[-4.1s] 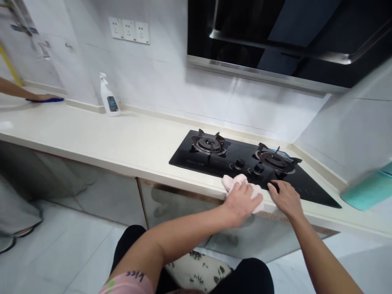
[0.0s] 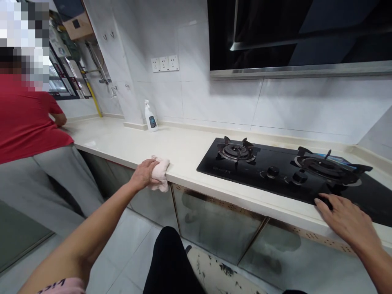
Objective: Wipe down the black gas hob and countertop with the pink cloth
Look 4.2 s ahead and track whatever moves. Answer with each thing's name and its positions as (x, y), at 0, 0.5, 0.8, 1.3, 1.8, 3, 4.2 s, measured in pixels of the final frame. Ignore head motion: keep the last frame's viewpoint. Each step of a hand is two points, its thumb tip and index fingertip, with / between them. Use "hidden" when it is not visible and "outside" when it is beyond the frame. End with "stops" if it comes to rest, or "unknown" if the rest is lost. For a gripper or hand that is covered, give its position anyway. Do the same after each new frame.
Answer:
pink cloth: (159, 173) (178, 179) (221, 190) (231, 195) (220, 189) outside (247, 179)
left hand: (159, 181)/(159, 164) (180, 188)/(179, 171) (224, 205)/(222, 183) (234, 212)/(237, 186) (193, 163)/(194, 162) stops

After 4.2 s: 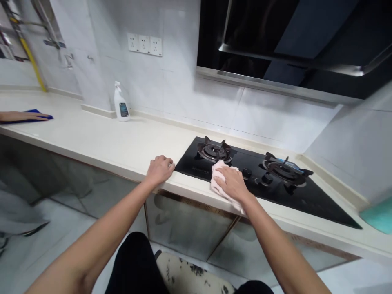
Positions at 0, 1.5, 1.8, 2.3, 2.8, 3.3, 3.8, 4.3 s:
pink cloth: (224, 181) (324, 225) (233, 197) (197, 183) (318, 223) (271, 209) (244, 209) (265, 190)
right hand: (216, 177)/(215, 172) (312, 235)/(315, 215) (223, 210)/(226, 194) (192, 200)/(193, 183) (312, 236)/(321, 220) (257, 215)/(266, 204) (259, 206)/(247, 197) (250, 178)/(250, 170)

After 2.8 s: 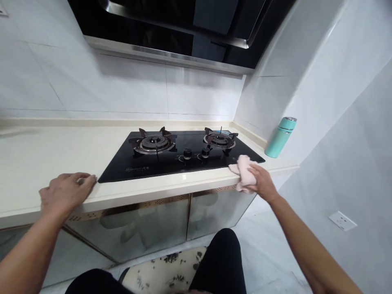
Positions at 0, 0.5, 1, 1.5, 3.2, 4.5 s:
pink cloth: (244, 173) (213, 179) (184, 192) (197, 167) (167, 171) (64, 193)
left hand: (93, 175)/(88, 178) (95, 176)/(93, 179) (92, 179)/(92, 180) (90, 180)/(91, 180) (87, 181)/(91, 182) (82, 176)/(80, 172)
right hand: (243, 184)/(246, 170) (204, 189)/(209, 177) (193, 185)/(186, 181) (182, 162)/(183, 154) (160, 158)/(158, 152) (206, 168)/(207, 164)

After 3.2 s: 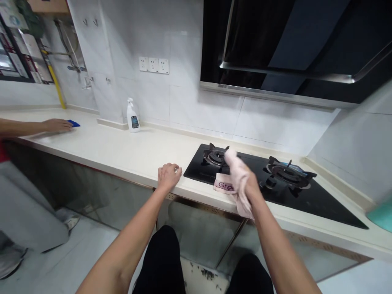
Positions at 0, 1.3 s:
pink cloth: (236, 183) (165, 171)
left hand: (180, 169)/(180, 170) (177, 164)/(174, 161)
right hand: (234, 170)/(230, 164) (268, 195)/(268, 193)

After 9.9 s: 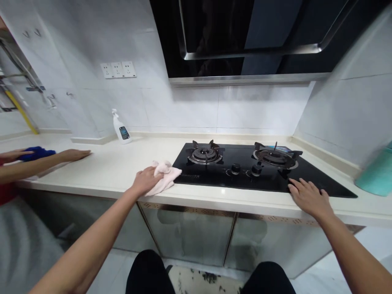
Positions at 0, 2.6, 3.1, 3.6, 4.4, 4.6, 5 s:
pink cloth: (161, 177) (251, 210) (133, 196) (147, 196) (239, 204) (229, 201) (229, 198)
left hand: (164, 173)/(162, 171) (248, 206)/(252, 202) (131, 198)/(133, 188) (143, 200)/(147, 189) (241, 213)/(247, 194) (196, 180)/(197, 173) (186, 174)/(185, 171)

